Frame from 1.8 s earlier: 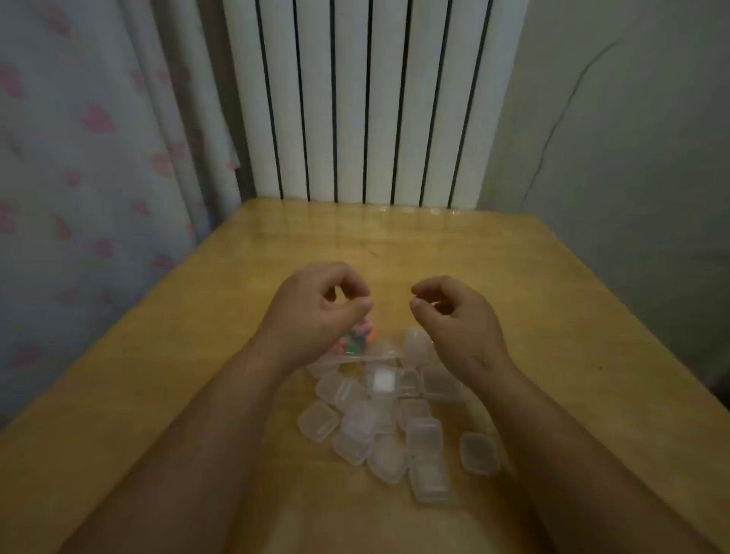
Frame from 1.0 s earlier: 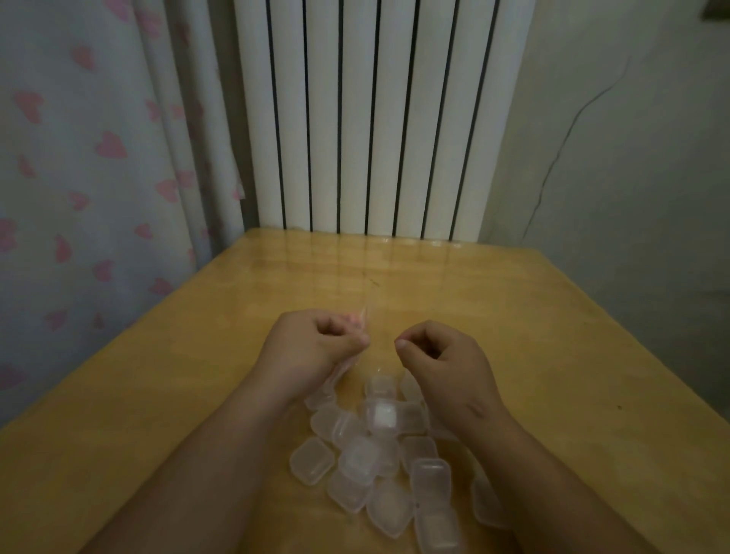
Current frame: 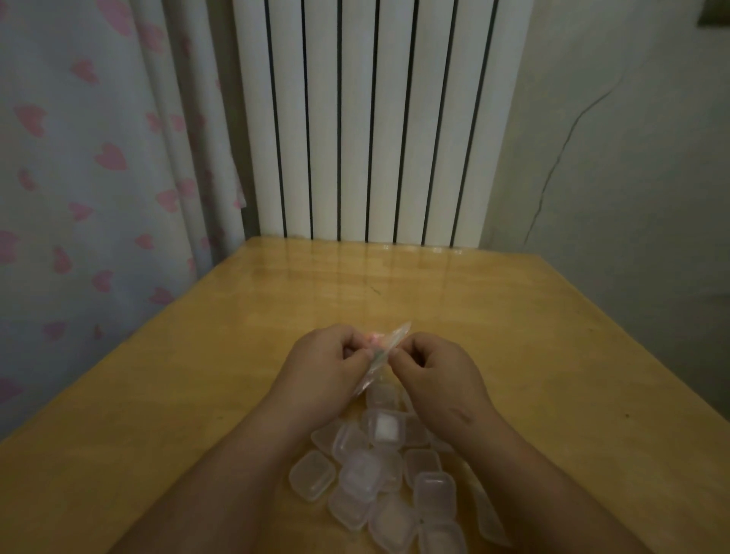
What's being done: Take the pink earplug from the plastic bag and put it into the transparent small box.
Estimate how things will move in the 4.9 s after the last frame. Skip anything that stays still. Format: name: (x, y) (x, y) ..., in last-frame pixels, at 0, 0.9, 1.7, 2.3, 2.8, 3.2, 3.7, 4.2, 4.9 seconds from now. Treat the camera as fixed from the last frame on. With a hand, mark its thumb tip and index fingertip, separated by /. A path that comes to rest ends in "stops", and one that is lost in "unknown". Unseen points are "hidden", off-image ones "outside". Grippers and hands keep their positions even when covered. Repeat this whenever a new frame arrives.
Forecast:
clear plastic bag of colorful earplugs: (378, 351) (362, 353) (362, 344) (364, 343) (363, 340) (359, 339) (336, 346) (322, 346) (292, 345)
pair of pink earplugs: hidden hidden hidden hidden hidden (386, 352) (403, 350) (403, 346) (392, 346)
left hand: (373, 342)/(370, 360) (331, 303)/(336, 317) (341, 335)/(340, 329) (350, 338)/(343, 332) (347, 332)/(343, 327) (336, 329)/(333, 326) (320, 326)/(308, 332) (391, 337)/(394, 329) (398, 344)/(390, 339)
right hand: (393, 348)/(398, 369) (408, 354)/(392, 353) (381, 351)/(383, 350) (378, 356)/(388, 365) (373, 355)/(386, 365) (383, 352)/(391, 355) (396, 344)/(400, 345) (408, 347)/(406, 342) (392, 341)/(400, 341)

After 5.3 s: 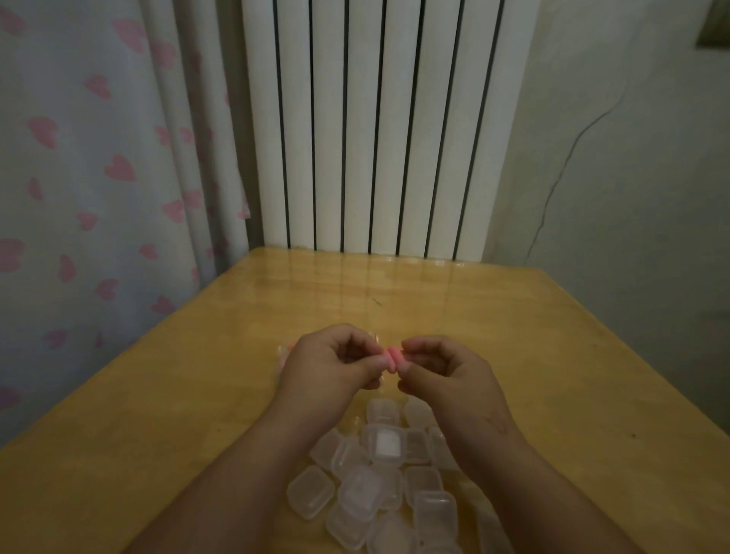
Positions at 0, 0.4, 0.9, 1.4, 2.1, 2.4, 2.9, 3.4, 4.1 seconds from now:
pair of pink earplugs: (394, 360) (393, 359) (401, 365) (399, 372) (400, 377) (395, 380) (396, 377) (411, 361) (397, 383)
small transparent box: (322, 422) (322, 422) (322, 422) (323, 427) (370, 350) (378, 358) (381, 359) (388, 371) (381, 356)
left hand: (386, 360)/(382, 357) (385, 367)/(390, 337) (369, 356)/(381, 348) (346, 394)/(314, 389) (375, 368)/(368, 343) (384, 379)/(378, 343) (383, 369)/(381, 336) (399, 395)/(403, 352) (390, 369)/(391, 343)
right hand: (391, 357)/(398, 347) (390, 363)/(393, 353) (397, 359)/(399, 354) (394, 363)/(399, 365) (403, 367)/(392, 360) (402, 380)/(386, 369) (389, 366)/(383, 356) (400, 363)/(401, 346) (398, 371)/(386, 368)

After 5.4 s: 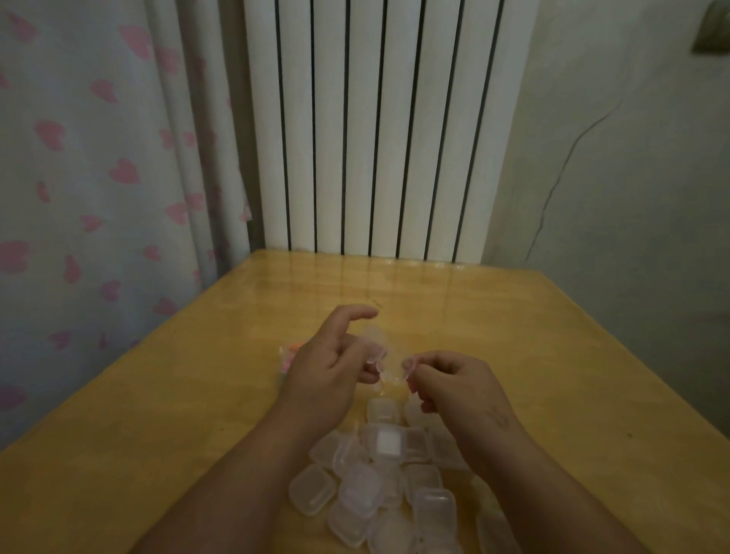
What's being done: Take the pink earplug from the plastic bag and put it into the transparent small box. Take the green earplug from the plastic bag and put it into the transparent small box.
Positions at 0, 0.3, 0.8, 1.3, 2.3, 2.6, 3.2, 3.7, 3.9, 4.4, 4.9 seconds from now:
clear plastic bag of colorful earplugs: (291, 360) (291, 360) (291, 360) (291, 360) (291, 360) (291, 360) (291, 360) (332, 364) stops
pair of pink earplugs: (412, 386) (408, 384) (410, 353) (390, 367) (393, 362) (389, 362) (338, 417) stops
small transparent box: (382, 360) (376, 368) (374, 368) (375, 368) (393, 362) (389, 362) (338, 417) stops
left hand: (366, 335)/(380, 320) (381, 379)/(386, 357) (389, 385)/(386, 350) (390, 392)/(386, 356) (388, 364)/(394, 345) (397, 363)/(387, 336) (336, 405)/(347, 402) (328, 369)/(341, 333) (331, 371)/(344, 332) (327, 375)/(342, 329) (332, 369)/(348, 339)
right hand: (407, 367)/(399, 375) (404, 366)/(393, 368) (412, 342)/(412, 335) (392, 358)/(389, 353) (403, 361)/(409, 351) (396, 352)/(396, 352) (409, 360)/(404, 354) (410, 364)/(393, 359) (400, 369)/(387, 368) (356, 358)/(345, 355) (339, 371)/(341, 367)

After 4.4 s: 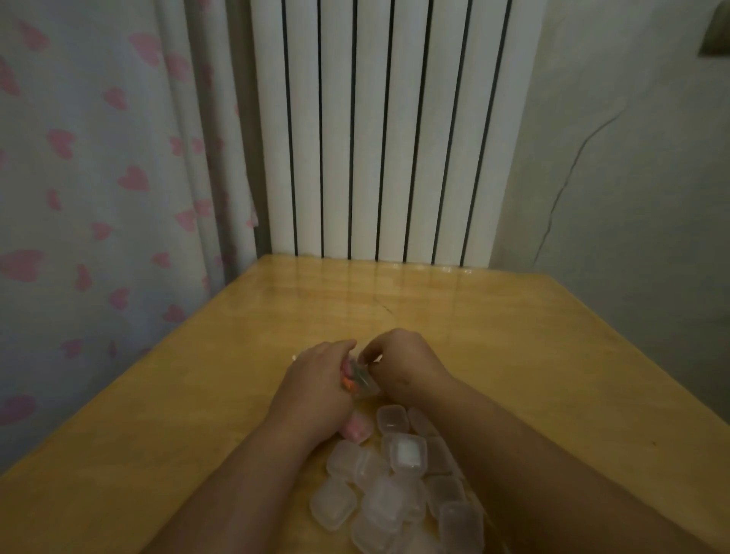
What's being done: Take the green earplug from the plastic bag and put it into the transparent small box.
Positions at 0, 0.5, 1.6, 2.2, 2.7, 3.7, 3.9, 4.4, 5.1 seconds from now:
clear plastic bag of colorful earplugs: (354, 375) (351, 371) (319, 374) stops
pair of green earplugs: (362, 378) hidden (425, 370) (431, 376) (430, 378) (416, 397) (417, 394) (421, 389) (419, 387)
small transparent box: (392, 419) (392, 419) (392, 419) (392, 423) (393, 395) (398, 368) (405, 365) (409, 361) (385, 362)
left hand: (342, 383)/(356, 336) (347, 376)/(362, 346) (411, 366)/(419, 349) (395, 394)/(405, 385) (393, 391)/(397, 380) (409, 376)/(405, 357) (413, 372)/(412, 357) (416, 368)/(415, 351) (392, 350)/(389, 354)
right hand: (371, 366)/(359, 362) (354, 378)/(355, 375) (433, 375)/(431, 368) (433, 373)/(430, 364) (432, 375)/(432, 367) (410, 372)/(403, 380) (412, 374)/(401, 383) (419, 376)/(409, 385) (419, 379)/(408, 378)

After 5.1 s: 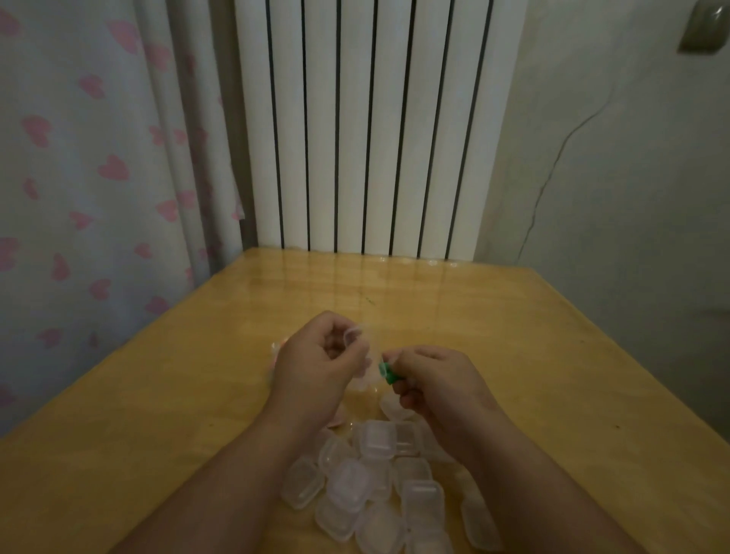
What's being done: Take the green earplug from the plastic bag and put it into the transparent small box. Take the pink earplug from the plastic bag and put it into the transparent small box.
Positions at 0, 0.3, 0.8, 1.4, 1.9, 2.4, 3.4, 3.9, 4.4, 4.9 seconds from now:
clear plastic bag of colorful earplugs: (278, 356) (278, 356) (278, 356) (278, 356) (278, 356) (278, 356) (331, 361) (329, 358) (322, 357) (321, 357)
pair of green earplugs: (390, 372) (390, 352) (404, 348) (383, 350) (387, 355) (392, 354) (361, 406) stops
small transparent box: (357, 348) (351, 356) (376, 371) (366, 354) (369, 356) (384, 353) (361, 406) stops
left hand: (364, 336)/(360, 340) (356, 344)/(351, 350) (382, 372)/(389, 355) (384, 367)/(379, 338) (383, 370)/(382, 341) (367, 343)/(386, 332) (313, 354)/(332, 322) (310, 360)/(322, 357) (314, 359)/(322, 360) (311, 364)/(316, 362)
right hand: (390, 364)/(379, 364) (394, 349)/(389, 338) (404, 348)/(407, 339) (385, 351)/(389, 348) (395, 348)/(406, 340) (392, 347)/(397, 344) (359, 381)/(373, 379) (391, 367)/(382, 359) (344, 358)/(340, 362) (345, 359)/(345, 359)

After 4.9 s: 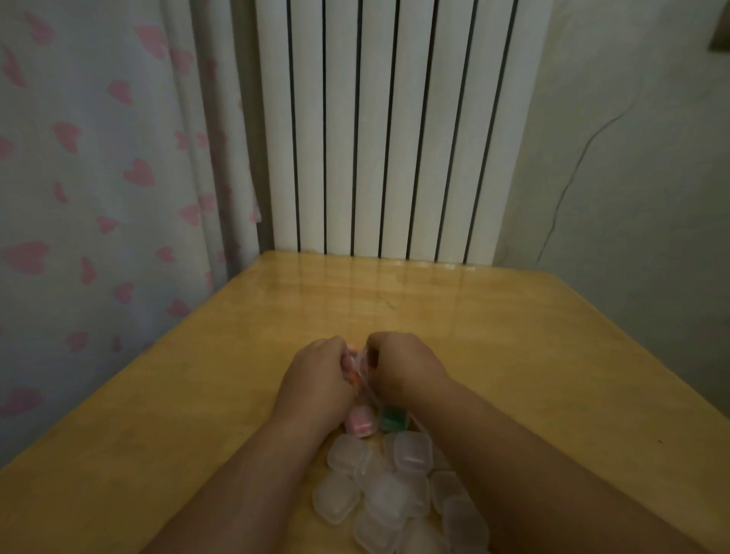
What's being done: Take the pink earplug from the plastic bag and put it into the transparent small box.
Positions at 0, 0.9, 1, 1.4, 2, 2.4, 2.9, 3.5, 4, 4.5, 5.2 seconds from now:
clear plastic bag of colorful earplugs: (354, 366) (324, 361) stops
small transparent box: (413, 451) (413, 451) (413, 451) (413, 451) (413, 451) (413, 451) (413, 451) (405, 378) (411, 374) (414, 374) (402, 367)
pair of pink earplugs: hidden (428, 372) (422, 377) (409, 361) (420, 376) (419, 374) (433, 374) (430, 399) (434, 375) (438, 368) (427, 400)
left hand: (339, 371)/(345, 370) (427, 377)/(425, 373) (422, 378)/(415, 377) (415, 357)/(400, 363) (412, 374)/(420, 359) (410, 375)/(415, 359) (435, 447)/(426, 420) (413, 388)/(407, 371) (423, 388)/(422, 350) (412, 377)/(419, 356) (421, 382)/(406, 356)
right hand: (372, 367)/(372, 366) (426, 376)/(427, 367) (420, 382)/(422, 368) (436, 378)/(416, 365) (420, 387)/(424, 369) (417, 376)/(418, 372) (431, 368)/(433, 367) (424, 376)/(415, 390) (414, 381)/(420, 369) (420, 370)/(428, 358) (419, 377)/(407, 389)

